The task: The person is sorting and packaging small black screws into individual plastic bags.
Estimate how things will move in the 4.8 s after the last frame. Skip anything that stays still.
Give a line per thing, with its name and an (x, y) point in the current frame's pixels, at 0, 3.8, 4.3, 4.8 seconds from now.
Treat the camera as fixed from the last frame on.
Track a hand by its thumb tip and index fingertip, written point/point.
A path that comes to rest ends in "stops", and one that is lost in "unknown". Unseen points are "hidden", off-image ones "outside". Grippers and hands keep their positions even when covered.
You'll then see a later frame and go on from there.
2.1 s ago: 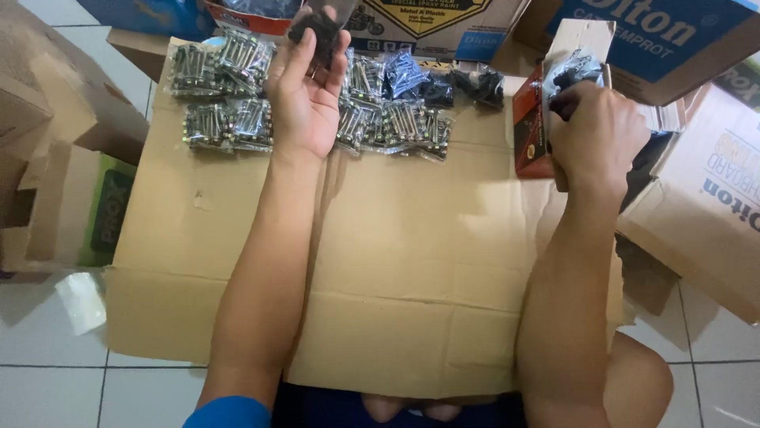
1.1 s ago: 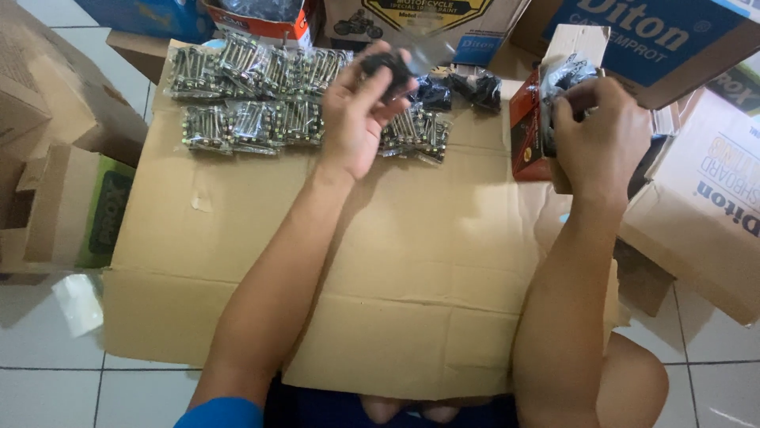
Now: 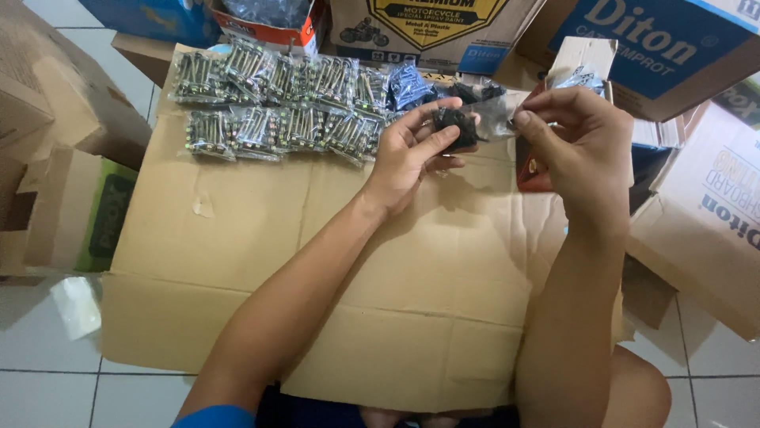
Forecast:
small clear plastic bag of black screws: (461, 126) (496, 129) stops
right hand: (519, 121)/(529, 105) (525, 98)/(518, 109) stops

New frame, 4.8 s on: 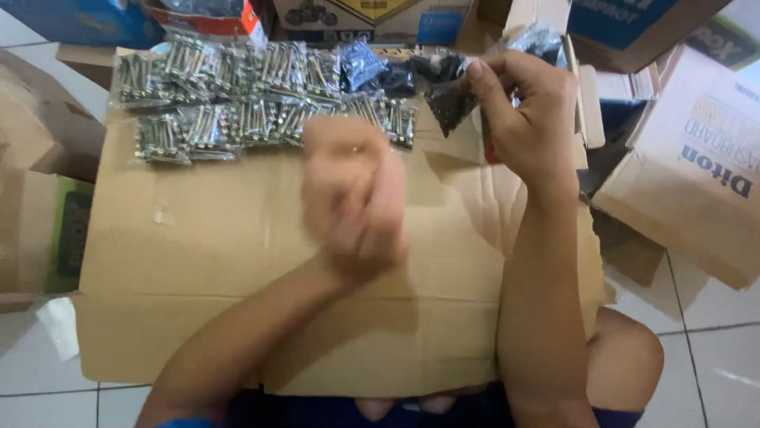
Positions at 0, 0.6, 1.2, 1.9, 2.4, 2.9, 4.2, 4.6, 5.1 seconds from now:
small clear plastic bag of black screws: (450, 102) (440, 106) (434, 104) (424, 89) (442, 103) (437, 107) (429, 106) (407, 154) (402, 173)
left hand: (382, 177)/(381, 163) (423, 121)/(377, 59) (428, 112)/(431, 80) (422, 106)/(431, 73) (433, 116)/(441, 83) (429, 116)/(434, 80) (416, 116)/(427, 80) (388, 156)/(400, 128) (389, 174)/(396, 145)
right hand: (473, 67)/(468, 75) (465, 72)/(459, 91) (471, 77)/(459, 89) (475, 79)/(459, 69) (472, 93)/(463, 81) (498, 91)/(479, 98) (540, 93)/(548, 85) (543, 84)/(561, 63) (533, 92)/(535, 77)

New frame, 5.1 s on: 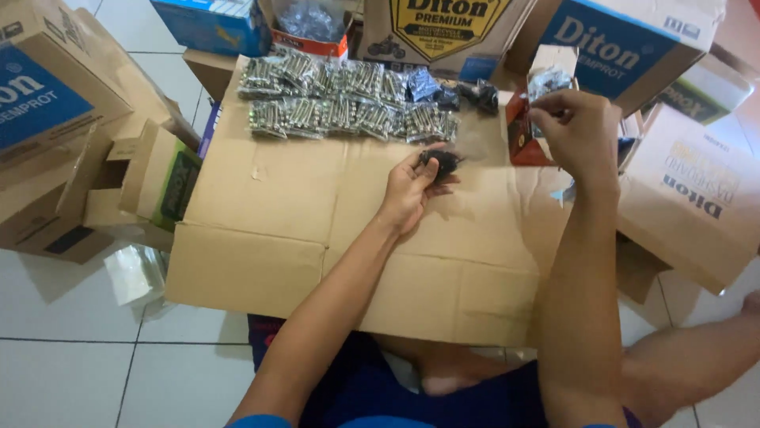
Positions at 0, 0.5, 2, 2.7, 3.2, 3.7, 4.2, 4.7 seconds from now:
small clear plastic bag of black screws: (442, 163) (445, 166) (420, 141) (380, 126) (381, 129) (388, 129) (431, 178) (445, 209)
left hand: (433, 160)/(438, 145) (435, 161)/(443, 147) (409, 149)/(417, 139) (366, 130)/(372, 126) (368, 138)/(378, 128) (376, 138)/(385, 129) (431, 175)/(433, 162) (444, 211)/(447, 190)
right hand: (534, 110)/(535, 100) (486, 145)/(478, 147) (552, 105)/(549, 95) (552, 126)/(549, 116) (558, 132)/(549, 123) (556, 120)/(550, 111) (519, 172)/(521, 164) (481, 229)/(461, 206)

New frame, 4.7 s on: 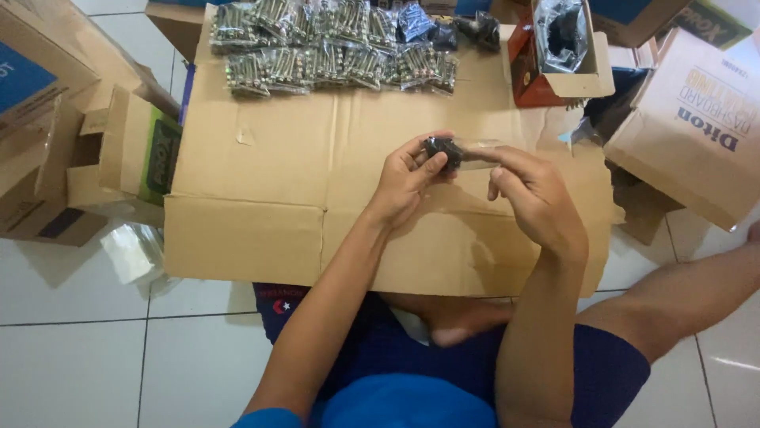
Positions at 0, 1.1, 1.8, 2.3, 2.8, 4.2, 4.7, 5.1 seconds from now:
small clear plastic bag of black screws: (446, 152) (425, 124) (427, 124) (436, 133) (443, 139) (433, 136) stops
small black screw: hidden hidden hidden (588, 26) (469, 118) hidden hidden hidden
left hand: (446, 154)/(447, 131) (412, 132)/(428, 115) (415, 130)/(429, 114) (430, 139)/(438, 125) (439, 143)/(442, 121) (425, 136)/(433, 140) (426, 137)/(433, 142) (421, 132)/(428, 130)
right hand: (489, 170)/(466, 146) (570, 45)/(571, 43) (576, 34)/(581, 38) (586, 39)/(589, 33) (490, 131)/(470, 112) (459, 141)/(449, 129) (452, 132)/(444, 131) (489, 89)/(484, 79)

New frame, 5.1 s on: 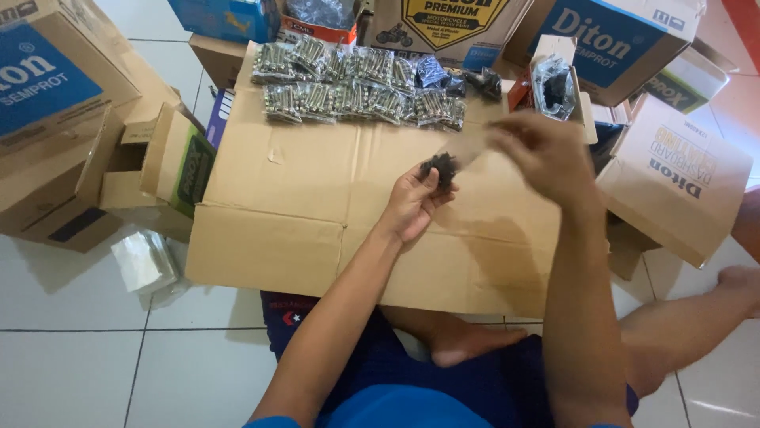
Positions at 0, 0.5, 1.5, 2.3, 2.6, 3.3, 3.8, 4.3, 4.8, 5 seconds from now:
small clear plastic bag of black screws: (443, 169) (358, 115) (349, 124) (440, 174) stops
left hand: (437, 168)/(442, 167) (343, 119)/(353, 120) (337, 126)/(350, 121) (438, 176)/(441, 173) (440, 177)/(443, 175) (431, 175)/(441, 171) (433, 175)/(442, 171) (431, 174)/(441, 164) stops
right hand: (497, 136)/(493, 128) (544, 112)/(541, 104) (550, 104)/(553, 97) (493, 156)/(493, 145) (482, 159)/(476, 153) (462, 179)/(461, 172) (463, 176)/(458, 176) (461, 183)/(456, 176) (460, 179)/(452, 175) (461, 171)/(452, 164)

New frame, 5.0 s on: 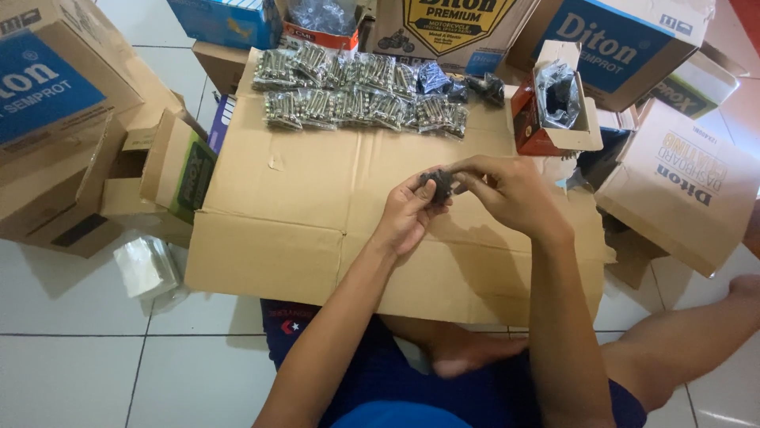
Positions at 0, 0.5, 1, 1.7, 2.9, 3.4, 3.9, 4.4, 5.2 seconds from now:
small clear plastic bag of black screws: (439, 184) (374, 144) (326, 131) (337, 138) (436, 187) (437, 188) (433, 184) (337, 134) (340, 139)
left hand: (434, 180)/(442, 169) (359, 150)/(371, 140) (313, 142)/(317, 134) (328, 147)/(336, 139) (436, 191)/(435, 171) (435, 191)/(436, 172) (424, 184)/(430, 169) (323, 141)/(335, 135) (326, 144)/(343, 133)
right hand: (462, 177)/(452, 170) (563, 100)/(560, 90) (556, 98)/(571, 100) (556, 95)/(565, 103) (492, 162)/(492, 152) (464, 194)/(455, 184) (470, 172)/(465, 156) (565, 107)/(555, 95) (560, 106)/(571, 101)

